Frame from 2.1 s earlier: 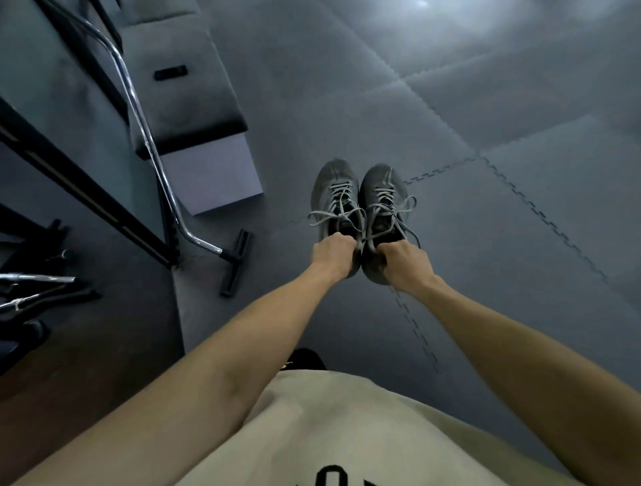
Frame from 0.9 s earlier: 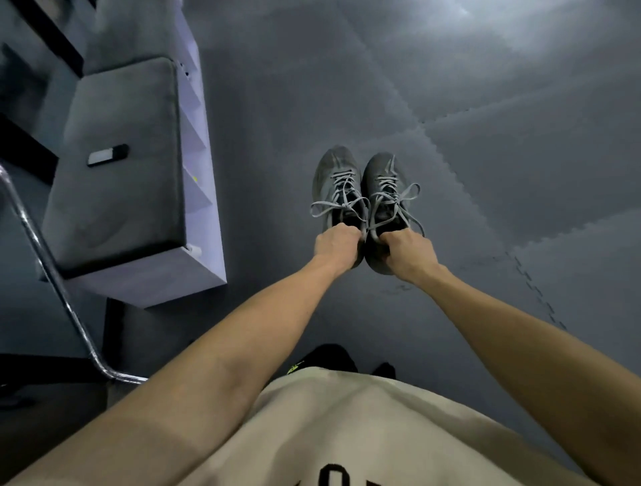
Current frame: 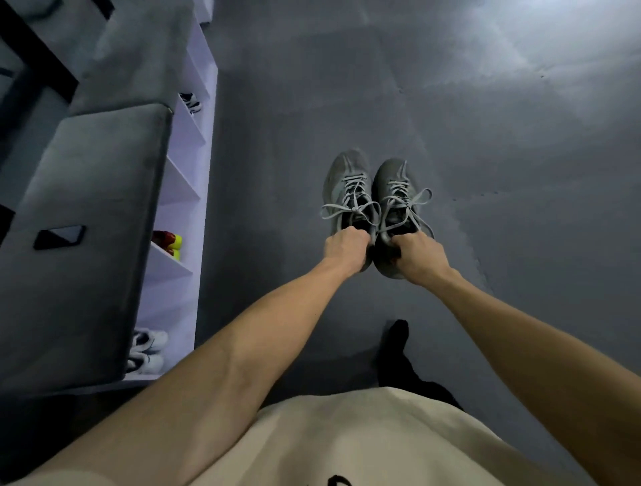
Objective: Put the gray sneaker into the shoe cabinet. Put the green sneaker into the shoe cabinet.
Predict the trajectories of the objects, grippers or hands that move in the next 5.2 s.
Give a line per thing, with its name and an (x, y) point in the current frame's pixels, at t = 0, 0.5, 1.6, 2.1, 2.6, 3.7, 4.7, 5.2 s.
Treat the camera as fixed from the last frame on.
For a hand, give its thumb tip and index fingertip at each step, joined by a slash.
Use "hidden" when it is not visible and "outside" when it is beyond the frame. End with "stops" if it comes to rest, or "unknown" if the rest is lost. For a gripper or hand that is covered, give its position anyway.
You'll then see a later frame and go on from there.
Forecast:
gray sneaker: (349, 200) (296, 126) (166, 209) (175, 270) (166, 300) (145, 311) (153, 291) (153, 291)
gray sneaker: (398, 208) (334, 112) (170, 184) (177, 247) (168, 280) (150, 290) (156, 273) (156, 273)
left hand: (357, 249)/(360, 250) (318, 173)/(322, 172) (213, 219)/(214, 219) (210, 271)/(212, 271) (189, 300)/(190, 299) (162, 306)/(152, 307) (209, 282)/(190, 290) (207, 239)/(189, 258)
right hand: (402, 256)/(392, 252) (352, 157)/(346, 160) (209, 196)/(209, 200) (208, 251)/(209, 254) (190, 280)/(187, 283) (165, 291)/(158, 293) (208, 271)/(191, 272) (194, 225)/(175, 231)

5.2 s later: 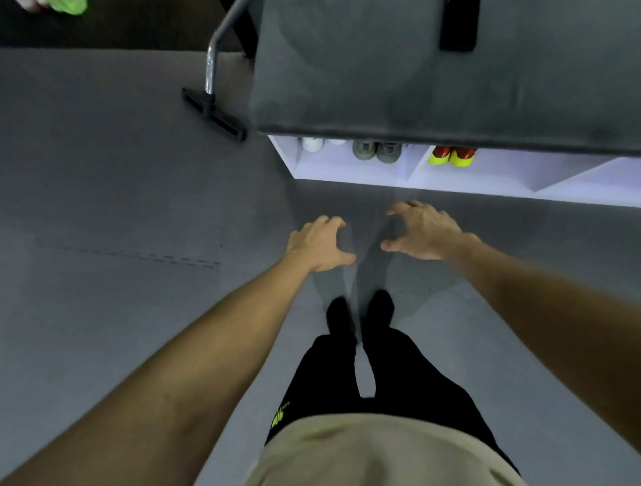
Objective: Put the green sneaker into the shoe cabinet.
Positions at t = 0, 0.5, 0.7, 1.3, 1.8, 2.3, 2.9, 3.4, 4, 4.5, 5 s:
neon green sneaker: (70, 6) (70, 6) (70, 6) (70, 6) (70, 6) (70, 6) (70, 6) (70, 6) (70, 6) (70, 6) outside
left hand: (356, 261)/(343, 225) (311, 304)/(280, 272) (260, 295)/(227, 272) (41, 253)/(26, 241) outside outside outside outside outside outside outside
right hand: (383, 244)/(388, 209) (348, 283)/(344, 238) (297, 271)/(290, 227) (56, 216)/(64, 177) outside outside outside outside outside outside (57, 3)/(65, 2)

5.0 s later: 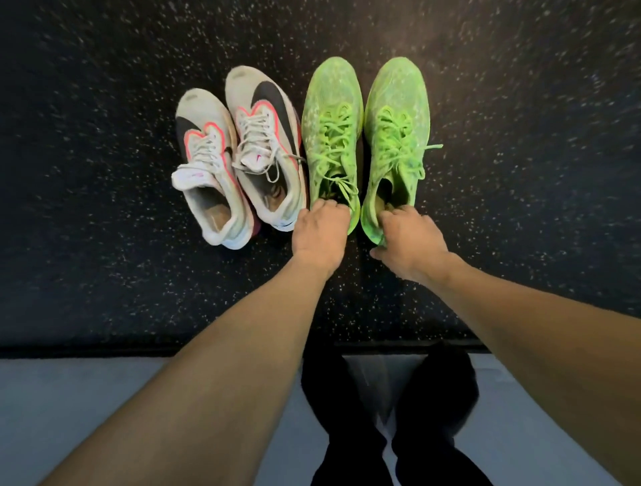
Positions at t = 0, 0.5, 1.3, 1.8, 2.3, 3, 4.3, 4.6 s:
neon green sneaker: (333, 143) (351, 97) hidden hidden hidden hidden hidden hidden
neon green sneaker: (397, 146) (468, 115) hidden hidden hidden hidden hidden hidden
left hand: (329, 221)/(339, 213) (347, 235)/(361, 239) unknown
right hand: (374, 245)/(382, 225) (446, 264)/(444, 252) unknown

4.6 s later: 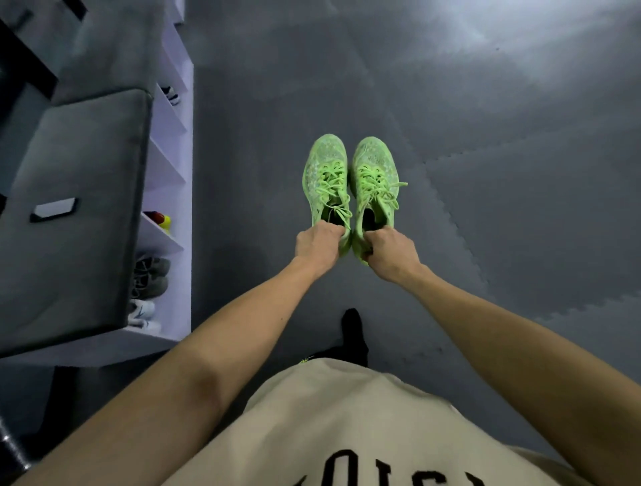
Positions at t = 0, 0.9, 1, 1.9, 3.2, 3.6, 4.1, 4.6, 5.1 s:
neon green sneaker: (327, 188) (353, 4) outside outside (185, 63) (183, 109) (165, 143) (160, 160) (161, 160)
neon green sneaker: (375, 192) (382, 3) outside outside (186, 59) (184, 103) (165, 137) (161, 154) (161, 154)
left hand: (323, 242)/(334, 245) (350, 51)/(358, 48) (346, 41)/(353, 37) outside (210, 77)/(209, 75) (202, 119)/(202, 117) (179, 151)/(175, 150) (168, 164)/(162, 164) (176, 166)/(160, 164)
right hand: (373, 251)/(372, 252) (383, 46)/(383, 46) (377, 34)/(377, 36) outside (211, 67)/(211, 67) (204, 111)/(203, 108) (182, 143)/(178, 144) (173, 158)/(166, 158) (177, 158)/(161, 155)

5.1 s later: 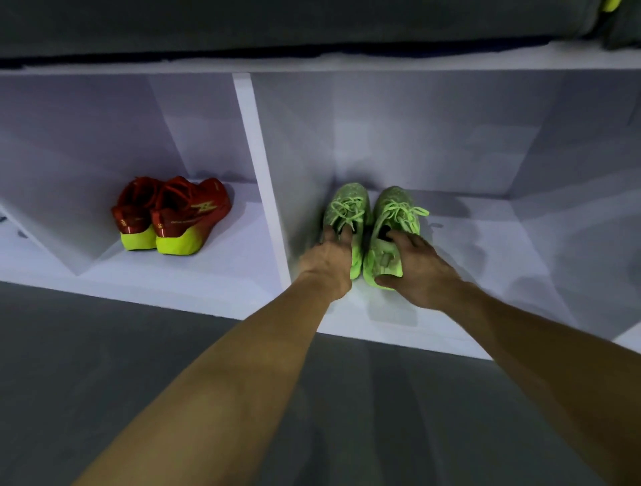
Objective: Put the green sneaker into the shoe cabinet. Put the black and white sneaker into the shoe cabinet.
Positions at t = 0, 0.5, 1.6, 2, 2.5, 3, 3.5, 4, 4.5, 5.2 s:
left hand: (341, 276)/(346, 230) (359, 385)/(340, 262) unknown
right hand: (379, 283)/(390, 235) (515, 379)/(489, 257) unknown

